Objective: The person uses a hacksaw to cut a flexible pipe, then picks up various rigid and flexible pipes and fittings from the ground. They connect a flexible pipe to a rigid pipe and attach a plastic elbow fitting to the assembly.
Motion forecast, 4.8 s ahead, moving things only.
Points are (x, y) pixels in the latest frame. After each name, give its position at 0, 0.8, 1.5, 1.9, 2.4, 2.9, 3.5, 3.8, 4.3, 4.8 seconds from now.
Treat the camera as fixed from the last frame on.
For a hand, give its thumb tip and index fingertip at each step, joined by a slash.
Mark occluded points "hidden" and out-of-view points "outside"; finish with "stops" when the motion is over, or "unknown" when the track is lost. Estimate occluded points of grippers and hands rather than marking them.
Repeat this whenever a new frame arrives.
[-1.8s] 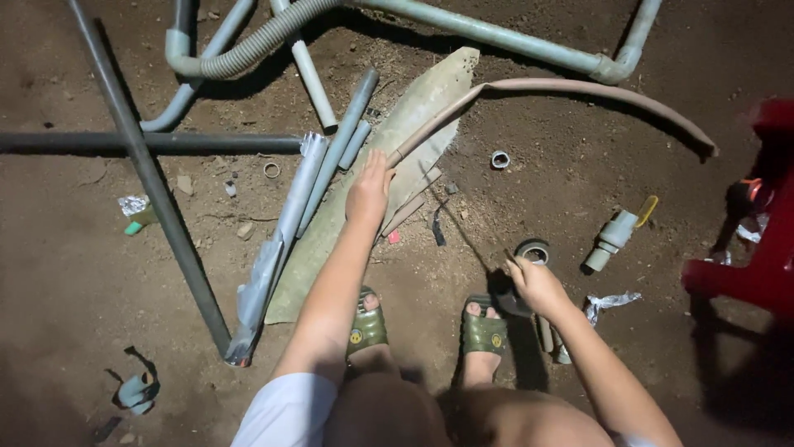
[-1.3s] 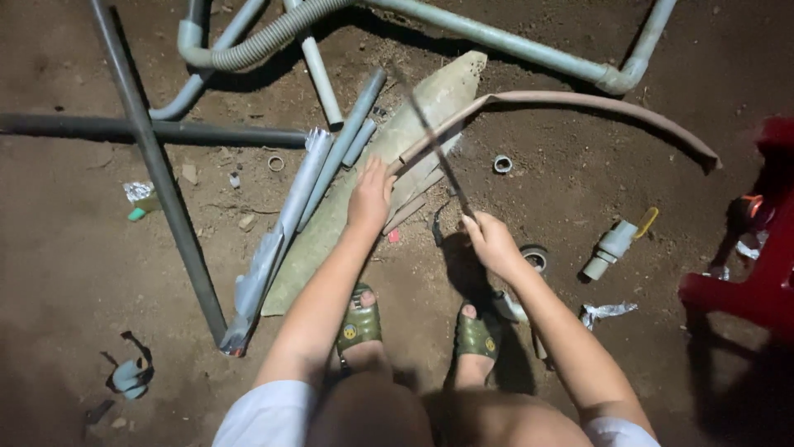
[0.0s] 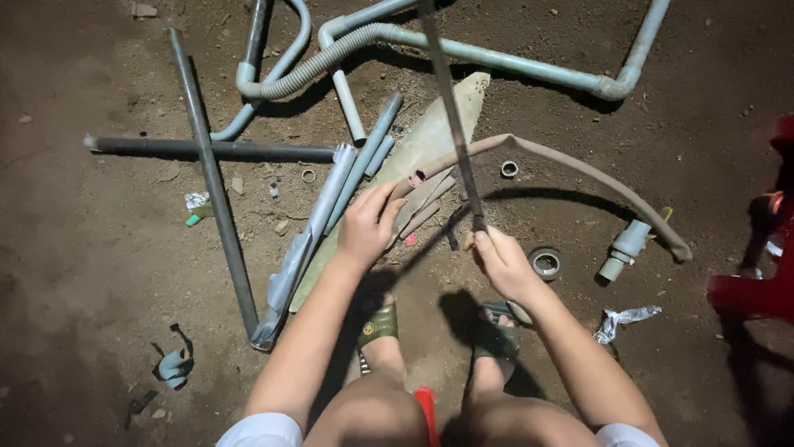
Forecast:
hacksaw blade: (454, 124) (412, 188) (421, 193) (434, 189) (440, 179) (432, 182) (436, 184) (438, 190) (456, 168) (443, 173)
long kinked brown hose: (558, 156) (560, 160) (567, 185) (583, 184) (597, 176) (584, 167) (588, 151) (586, 163) (617, 176) (613, 171)
left hand: (405, 198)/(403, 182) (407, 205)/(398, 193) (411, 196)/(396, 198) (425, 204)/(416, 204) (433, 200)/(422, 200) (419, 183)/(407, 180) (424, 185)/(415, 183) (426, 175)/(409, 175) (453, 201)/(439, 201) (436, 187)/(427, 189)
right hand: (478, 234)/(467, 248) (435, 233)/(441, 247) (441, 240)/(444, 254) (460, 254)/(465, 272) (453, 232)/(455, 249) (454, 243)/(456, 257) (462, 251)/(465, 265) (464, 259)/(464, 273) (466, 225)/(464, 239) (462, 222)/(467, 232)

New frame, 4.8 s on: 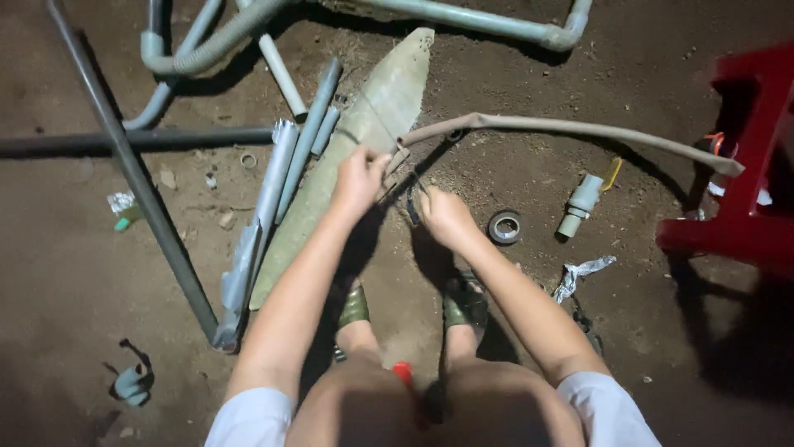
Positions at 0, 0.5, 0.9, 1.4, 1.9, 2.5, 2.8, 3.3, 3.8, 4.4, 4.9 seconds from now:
hacksaw blade: (395, 143) (394, 156) (393, 152) (392, 161) (380, 146) (386, 155) (379, 179) (401, 148) (401, 160) (429, 149) (445, 147)
long kinked brown hose: (564, 125) (558, 131) (555, 135) (548, 126) (541, 118) (537, 115) (574, 111) (541, 100) stops
short brown hose piece: hidden hidden hidden hidden hidden hidden (314, 170) (314, 169) (289, 165) (282, 125) (266, 122)
left hand: (389, 159)/(380, 162) (369, 151)/(371, 158) (373, 149)/(370, 157) (367, 148)/(364, 157) (369, 139)/(356, 140) (369, 141)/(353, 142) (351, 120)/(346, 118) (328, 142)/(319, 132) (275, 113)/(257, 112) (303, 130)/(272, 84) (281, 135)/(264, 99)
right hand: (420, 193)/(426, 203) (420, 206)/(422, 215) (419, 204)/(425, 213) (420, 216)/(425, 224) (412, 214)/(416, 227) (418, 212)/(417, 225) (416, 222)/(419, 233) (434, 216)/(437, 234) (435, 225)/(438, 240) (455, 223)/(466, 241) (468, 224)/(468, 239)

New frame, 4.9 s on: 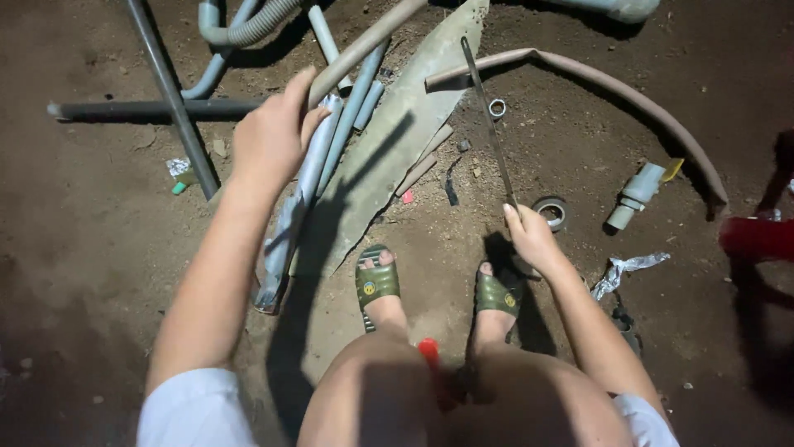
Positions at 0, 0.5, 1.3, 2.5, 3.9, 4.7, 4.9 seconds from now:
hacksaw blade: (490, 127) (505, 119) (500, 127) (463, 176) (556, 168) (546, 140) (546, 140)
short brown hose piece: (313, 94) (268, 163) (311, 177) (362, 170) (270, 178) (293, 189) (293, 189)
left hand: (327, 108)/(312, 71) (318, 157)/(315, 133) (330, 171)/(320, 180) (375, 174)/(369, 157) (253, 193)/(245, 185) (228, 240)/(226, 253) (229, 246)/(227, 252)
right hand: (508, 208)/(507, 224) (521, 204)/(518, 220) (517, 210)/(515, 215) (490, 222)/(497, 230) (565, 209)/(576, 214) (594, 203)/(624, 191) (606, 205)/(629, 191)

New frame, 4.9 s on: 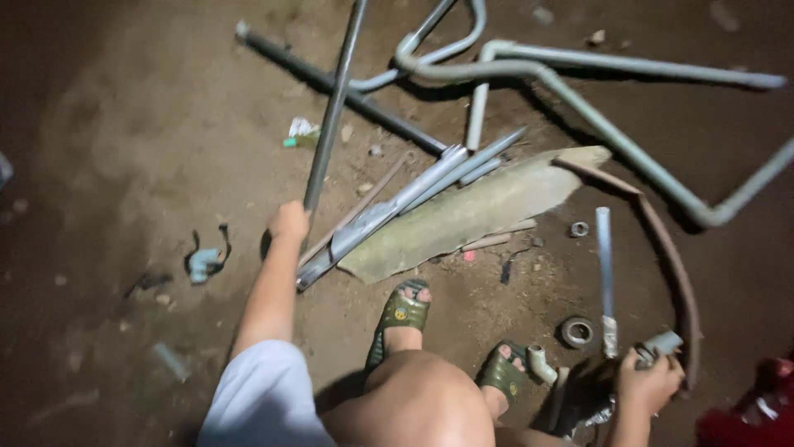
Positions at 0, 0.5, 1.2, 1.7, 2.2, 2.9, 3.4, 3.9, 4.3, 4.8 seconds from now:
straight dark gray rigid pipe: (337, 99) (324, 123) stops
gray pipe assembly with corrugated hose: (633, 151) (633, 151) (633, 151) (633, 151) (639, 153) (676, 241) (709, 263) (688, 347) (690, 349) (684, 342)
left hand: (309, 212)/(302, 216) (285, 237)/(286, 242) (352, 234)/(356, 230) (433, 109)/(424, 89) (436, 122)/(425, 107) (453, 176)/(458, 161) (463, 193)/(474, 178) (486, 173)/(492, 172) (477, 196)/(478, 197) (475, 202)/(490, 190)
right hand: (635, 349)/(658, 347) (643, 417)/(667, 413) (635, 321)/(657, 305) (649, 219)/(673, 202) (674, 188)/(675, 186) (738, 297)/(730, 297) (582, 218)/(605, 172) (567, 306)/(577, 288) (549, 304)/(562, 276) (503, 257)/(511, 233)

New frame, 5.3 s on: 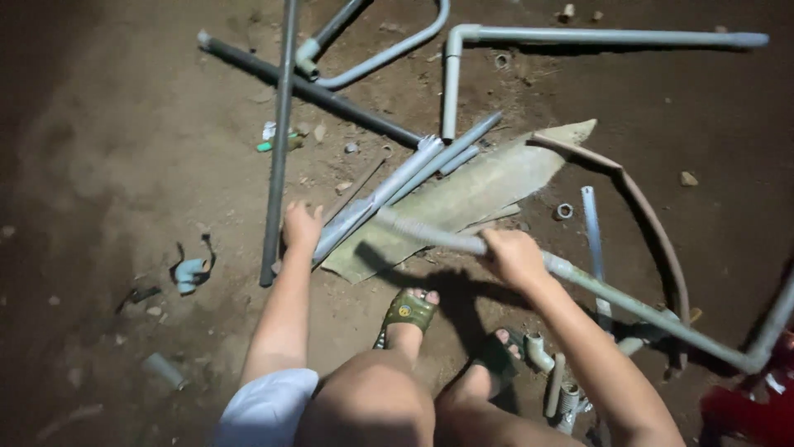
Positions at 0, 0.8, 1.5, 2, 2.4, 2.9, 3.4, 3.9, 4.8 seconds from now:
straight dark gray rigid pipe: (280, 130) (284, 108) (349, 100) (343, 96) (334, 102) (334, 113) (335, 123) (291, 128) (257, 110)
gray pipe assembly with corrugated hose: (651, 317) (634, 319) (650, 323) (650, 317) (655, 318) (652, 323) (639, 317) (649, 324) (659, 325)
left hand: (322, 206)/(309, 202) (274, 226)/(255, 229) (373, 163)/(383, 178) (383, 162)/(400, 173) (394, 182)/(405, 185) (387, 192)/(403, 192) (350, 151)/(373, 164) (329, 135)/(346, 153) (326, 126)/(340, 146)
right hand: (482, 262)/(483, 238) (493, 258)/(506, 236) (500, 282)/(499, 250) (500, 289)/(497, 254) (500, 282)/(503, 252) (492, 275)/(495, 264) (472, 289)/(487, 269) (476, 287)/(487, 263) (481, 283)/(495, 262)

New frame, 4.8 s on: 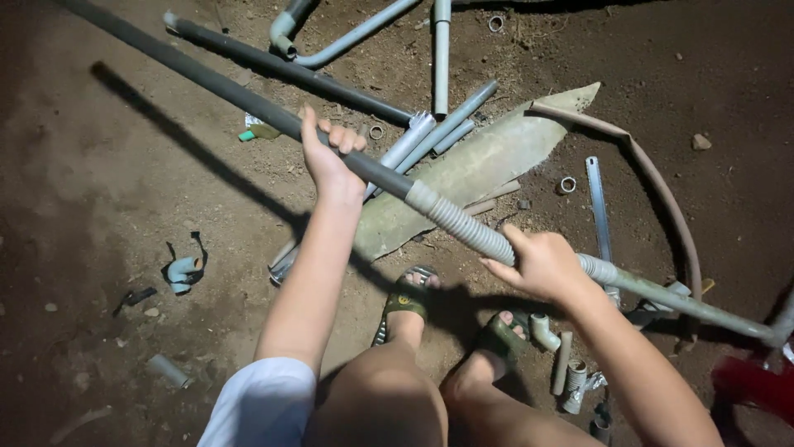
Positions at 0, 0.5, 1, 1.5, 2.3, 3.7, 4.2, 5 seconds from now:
straight dark gray rigid pipe: (236, 94) (251, 92) (295, 88) (336, 99) (314, 91) (384, 103) (384, 99) (422, 82)
gray pipe assembly with corrugated hose: (685, 305) (698, 318) (662, 304) (679, 292) (696, 305) (688, 319) (674, 312) (681, 327)
left hand: (307, 109)/(324, 130) (306, 103)/(321, 124) (355, 112)/(364, 137) (395, 132)/(395, 153) (372, 103)/(391, 156) (427, 120)/(433, 157) (431, 126)/(433, 174) (466, 191)/(464, 206)
right hand: (487, 268)/(501, 244) (508, 285)/(500, 259) (431, 254)/(455, 231) (450, 297)/(459, 287) (445, 247)/(464, 228) (446, 263)/(457, 247) (461, 287)/(464, 273) (430, 252)/(437, 242)

